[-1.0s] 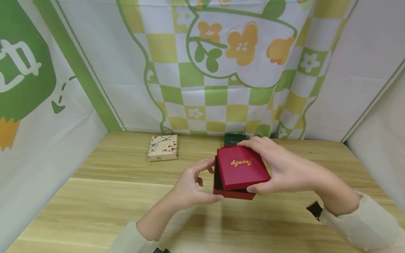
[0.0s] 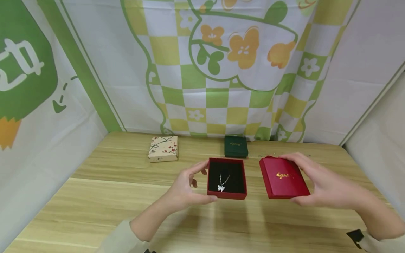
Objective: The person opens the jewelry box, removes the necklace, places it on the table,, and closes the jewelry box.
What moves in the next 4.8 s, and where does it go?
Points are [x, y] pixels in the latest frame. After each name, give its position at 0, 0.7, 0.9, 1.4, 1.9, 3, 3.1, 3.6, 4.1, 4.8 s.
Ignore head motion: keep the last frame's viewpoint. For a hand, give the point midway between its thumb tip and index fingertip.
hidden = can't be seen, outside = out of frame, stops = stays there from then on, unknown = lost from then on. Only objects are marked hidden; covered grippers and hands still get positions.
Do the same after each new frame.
red jewelry box lid: [284, 177] [302, 209] [303, 214] [306, 223] [309, 229] [308, 233] stops
right hand: [274, 178] [295, 208] [296, 213] [298, 221] [301, 228] [256, 168] [249, 165] [228, 165] [229, 166] [229, 169]

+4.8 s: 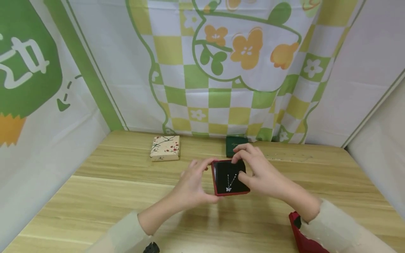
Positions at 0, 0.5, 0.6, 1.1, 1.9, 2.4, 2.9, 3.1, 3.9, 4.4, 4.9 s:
red jewelry box base: [230, 178] [232, 181] [232, 182] [232, 187] [230, 199] [229, 207] [228, 216] [227, 216] [226, 222] stops
black foam insert: [230, 177] [232, 179] [232, 181] [232, 184] [250, 171] [269, 159] [278, 156] [279, 155] [264, 178] [258, 182] [251, 186]
silver butterfly necklace: [230, 184] [232, 187] [232, 188] [232, 191] [249, 177] [267, 166] [274, 163] [275, 163] [263, 186] [256, 189] [250, 194]
left hand: [214, 177] [216, 179] [217, 180] [216, 183] [215, 194] [214, 204] [214, 212] [213, 213] [217, 203] [222, 190] [232, 177]
right hand: [230, 169] [232, 168] [233, 169] [233, 171] [251, 156] [274, 146] [283, 143] [284, 144] [265, 161] [257, 166] [250, 170]

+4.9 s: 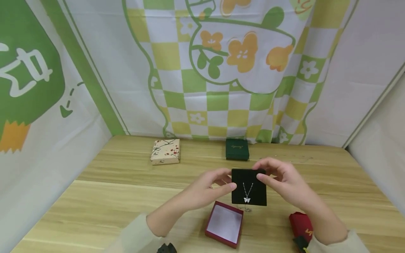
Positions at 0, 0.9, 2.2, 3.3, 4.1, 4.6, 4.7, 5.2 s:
black foam insert: [249, 187] [242, 182] [236, 179] [237, 183] [236, 184] stops
silver butterfly necklace: [247, 195] [241, 190] [236, 189] [244, 178] [254, 169] [258, 165] [259, 163] [261, 160]
left hand: [229, 179] [223, 179] [221, 178] [218, 181] stops
right hand: [247, 171] [237, 185] [230, 192] [245, 177] [262, 162] [271, 152] [273, 149] [280, 142]

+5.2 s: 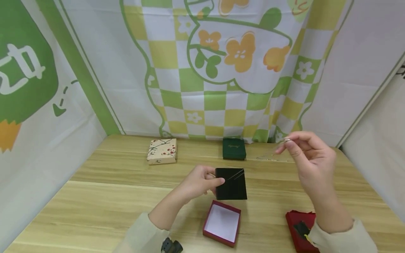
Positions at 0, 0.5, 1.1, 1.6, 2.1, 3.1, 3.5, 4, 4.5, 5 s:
silver butterfly necklace: [259, 160] [264, 156] [271, 149] [272, 142] [287, 136] [274, 148] [278, 157] [272, 145] [282, 153] [292, 167]
left hand: [214, 182] [214, 181] [211, 181] [210, 181] [208, 179] stops
right hand: [277, 141] [287, 137] [296, 129] [302, 118] [304, 116] [272, 127] [285, 130] [276, 122] [292, 135] [309, 153]

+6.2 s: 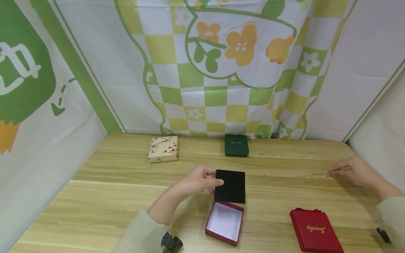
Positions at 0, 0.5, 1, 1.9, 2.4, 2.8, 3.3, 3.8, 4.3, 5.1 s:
red jewelry box base: [225, 223] [225, 223] [225, 223] [225, 223] [225, 223] [224, 224] [225, 222] [232, 199] [223, 192] [221, 189]
black foam insert: [230, 186] [230, 187] [230, 187] [225, 186] [219, 194] [218, 199] [218, 201] [219, 193] [220, 191] [219, 189]
silver butterfly necklace: [297, 176] [300, 176] [311, 180] stops
left hand: [210, 181] [210, 182] [210, 182] [205, 179] [200, 186] [202, 192] [201, 193] [202, 187] [206, 186] [208, 176]
right hand: [323, 170] [328, 174] [330, 166] [258, 176] [235, 204] [228, 219] [228, 220] [232, 197] [227, 192] [224, 188]

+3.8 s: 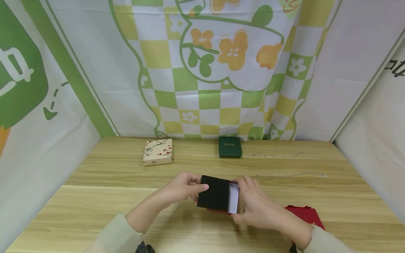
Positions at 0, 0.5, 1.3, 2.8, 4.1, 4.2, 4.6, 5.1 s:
red jewelry box base: [227, 198] [218, 192] [216, 189] [224, 178] [230, 178] [230, 178] [229, 178] [222, 171]
black foam insert: [214, 193] [215, 191] [214, 189] [224, 177] [230, 178] [230, 178] [229, 178] [221, 170]
left hand: [197, 188] [201, 187] [203, 177] [209, 180] [214, 177] [214, 177] [213, 176] [205, 170]
right hand: [226, 196] [222, 192] [219, 188] [226, 178] [233, 177] [234, 176] [233, 176] [244, 172]

